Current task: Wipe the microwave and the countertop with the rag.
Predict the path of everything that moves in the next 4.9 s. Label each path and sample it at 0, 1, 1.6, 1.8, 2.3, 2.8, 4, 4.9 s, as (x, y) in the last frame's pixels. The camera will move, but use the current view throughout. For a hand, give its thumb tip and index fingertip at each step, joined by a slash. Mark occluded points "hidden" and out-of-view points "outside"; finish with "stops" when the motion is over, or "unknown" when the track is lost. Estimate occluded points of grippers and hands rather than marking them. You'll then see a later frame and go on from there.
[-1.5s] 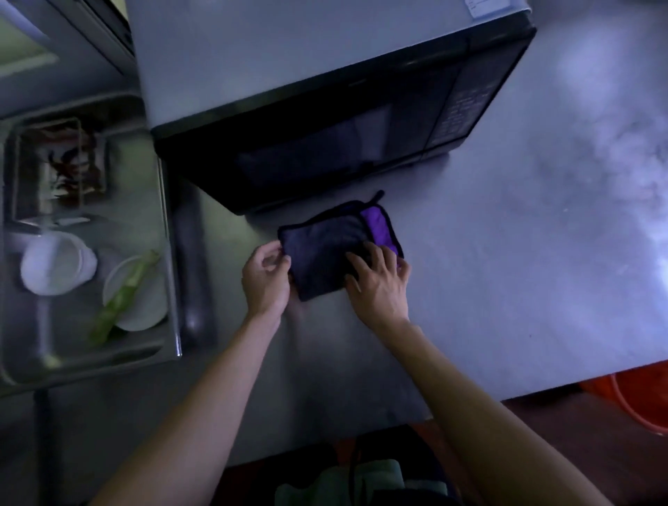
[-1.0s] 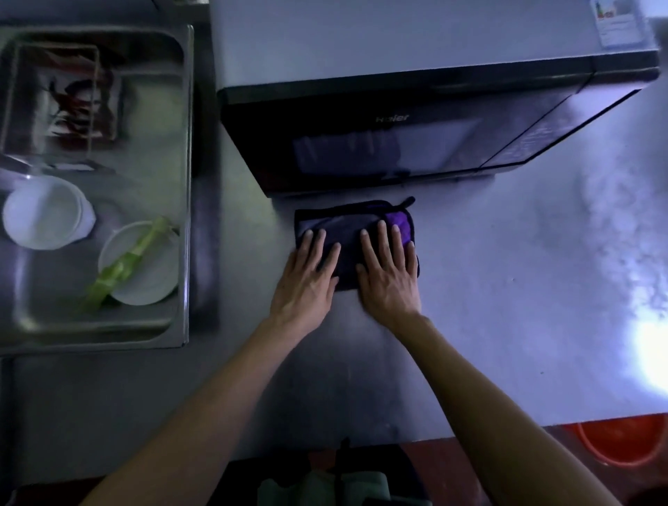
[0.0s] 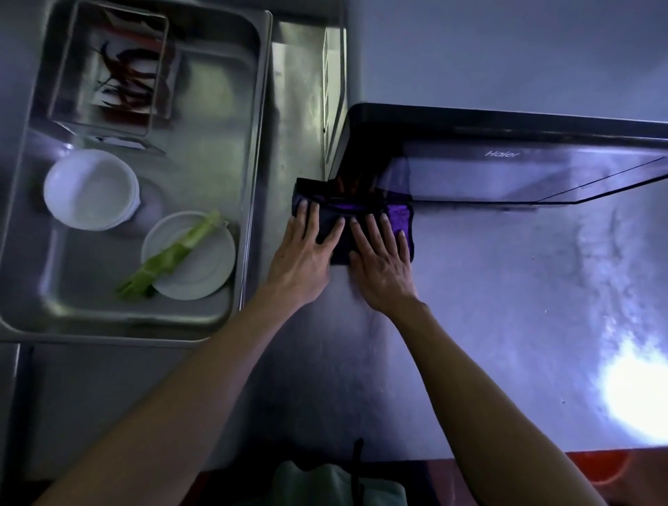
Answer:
purple and dark gray rag: (352, 219) (487, 232) (539, 238) (532, 260) (439, 283) (368, 298) (515, 413) (497, 309)
left hand: (326, 252)/(339, 213) (461, 254)/(475, 219) (508, 261)/(526, 229) (503, 289)/(522, 256) (415, 318)/(426, 281) (349, 343)/(355, 301) (482, 451)/(503, 415) (472, 339)/(483, 307)
right hand: (356, 251)/(358, 219) (494, 251)/(498, 221) (543, 265)/(548, 235) (535, 294)/(541, 263) (439, 318)/(446, 284) (374, 337)/(376, 300) (513, 455)/(521, 421) (497, 346)/(502, 312)

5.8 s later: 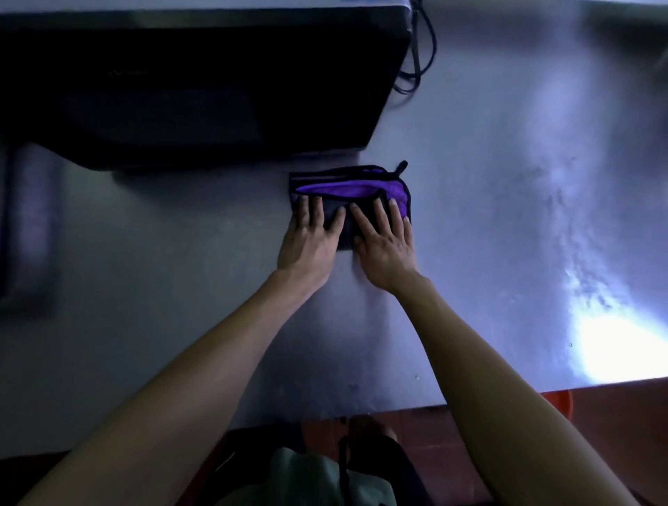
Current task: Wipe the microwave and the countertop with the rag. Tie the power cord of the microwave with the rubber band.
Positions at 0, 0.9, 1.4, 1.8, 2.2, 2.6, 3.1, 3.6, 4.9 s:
purple and dark gray rag: (350, 201) (415, 373) (472, 395) (561, 368) (654, 344) outside outside outside outside
left hand: (326, 238)/(340, 201) (422, 449)/(433, 421) outside/(513, 488) (633, 463)/(648, 443) outside outside outside outside outside
right hand: (359, 235)/(357, 202) (456, 448)/(442, 427) outside/(535, 493) (656, 475)/(661, 450) outside outside outside outside outside

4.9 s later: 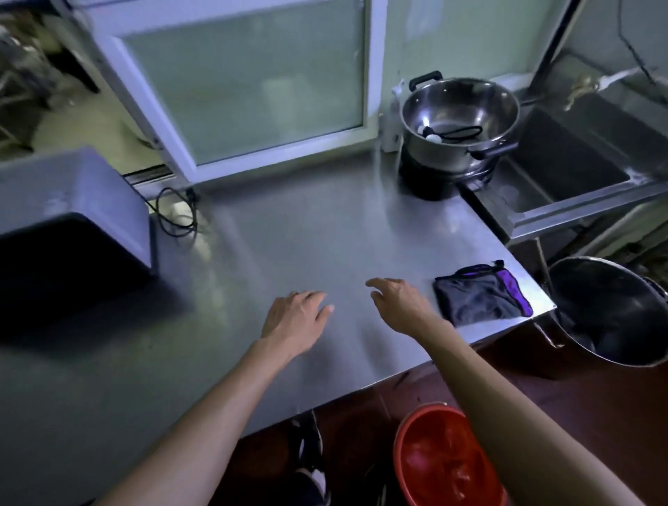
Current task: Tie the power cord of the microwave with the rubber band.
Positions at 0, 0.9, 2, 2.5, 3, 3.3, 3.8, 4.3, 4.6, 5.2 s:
black microwave power cord: (174, 211) (174, 211) (174, 212) (169, 214) (162, 206) (180, 228) (200, 228) (218, 213) (207, 201) (138, 170)
left hand: (329, 304)/(322, 294) (163, 278)/(163, 272) (171, 220)/(160, 218) (168, 231)/(161, 217) (163, 239)/(163, 229) (179, 257)/(181, 249) (175, 272)/(179, 268) (189, 271)/(188, 278) (174, 253)/(175, 255) (115, 218)/(119, 216)
right hand: (376, 290)/(368, 282) (209, 274)/(211, 269) (197, 216)/(193, 209) (203, 215)/(186, 210) (190, 218)/(187, 209) (170, 206)/(169, 214) (195, 218)/(196, 227) (212, 197)/(212, 203) (194, 185)/(197, 187) (98, 152)/(97, 146)

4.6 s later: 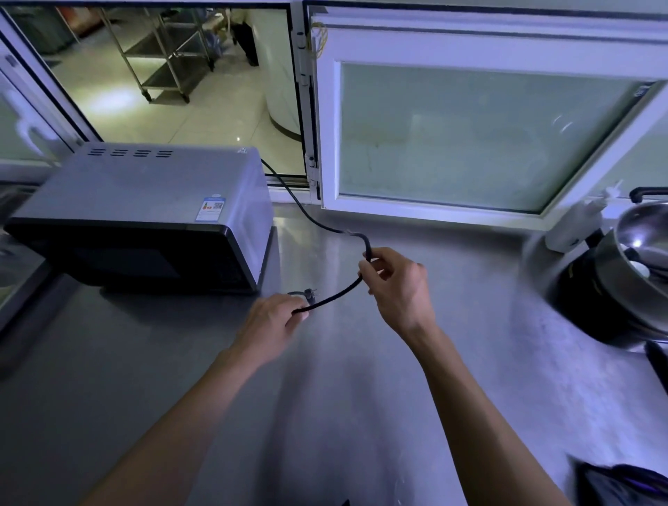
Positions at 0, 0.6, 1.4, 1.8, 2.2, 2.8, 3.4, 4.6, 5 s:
black microwave power cord: (357, 266) (283, 204) (297, 190) (347, 180) (355, 181) (326, 188) (297, 185) (303, 165) (300, 159)
left hand: (302, 311)/(303, 313) (262, 250)/(266, 249) (279, 210)/(288, 202) (329, 223)/(336, 218) (308, 210)/(312, 210) (286, 196)/(290, 200) (286, 201)/(282, 206) (303, 191)/(304, 187) (296, 185)/(304, 187)
right hand: (365, 261)/(364, 261) (290, 201)/(293, 196) (333, 184)/(330, 173) (379, 168)/(378, 155) (408, 172)/(411, 162) (387, 217)/(398, 207) (314, 209)/(318, 180) (326, 165)/(321, 178) (317, 154)/(312, 169)

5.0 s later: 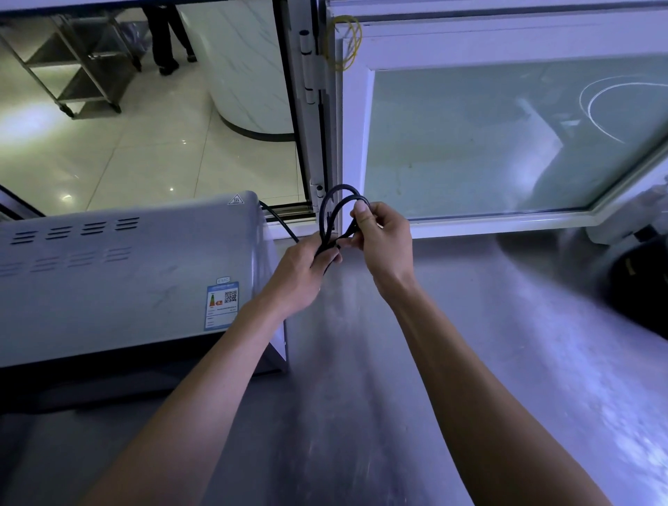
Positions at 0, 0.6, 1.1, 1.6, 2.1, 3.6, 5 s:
black microwave power cord: (340, 217) (341, 231) (347, 237) (337, 229) (308, 187) (298, 175) (320, 220)
yellow rubber band: (345, 43) (345, 43) (345, 43) (345, 43) (345, 43) (360, 158) (367, 223)
left hand: (331, 246)/(343, 246) (327, 255)/(326, 272) (331, 252)/(334, 267) (320, 248)/(322, 267) (299, 210)/(301, 234) (291, 198)/(296, 224) (308, 237)/(313, 257)
right hand: (358, 204)/(353, 223) (350, 216)/(340, 205) (362, 216)/(361, 221) (348, 210)/(345, 207) (345, 142)/(347, 133) (373, 142)/(365, 156) (363, 227)/(373, 192)

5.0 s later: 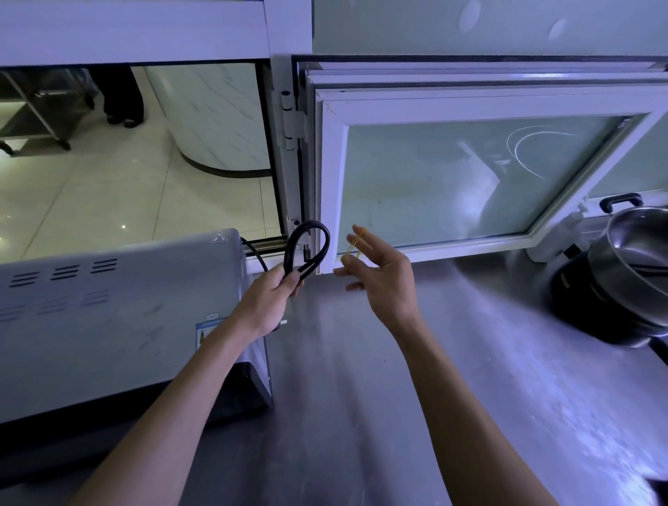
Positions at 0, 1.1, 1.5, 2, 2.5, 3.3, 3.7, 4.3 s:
black microwave power cord: (305, 252) (320, 259) (296, 244) (297, 240) (300, 245) (294, 246) (304, 252) (328, 285)
yellow rubber band: (350, 254) (302, 264) (298, 264) (301, 278) (299, 289) (307, 286) (312, 284) (333, 304)
left hand: (294, 269)/(300, 288) (307, 271)/(310, 283) (286, 261)/(299, 270) (284, 263)/(283, 283) (290, 267)/(291, 283) (286, 264)/(287, 286) (292, 273)/(300, 284) (307, 290)/(302, 303)
right hand: (347, 257)/(353, 227) (303, 275)/(318, 269) (328, 276)/(321, 292) (333, 311)/(318, 317) (328, 317)/(307, 321) (353, 297)/(320, 289) (352, 275)/(328, 277) (355, 256)/(330, 275)

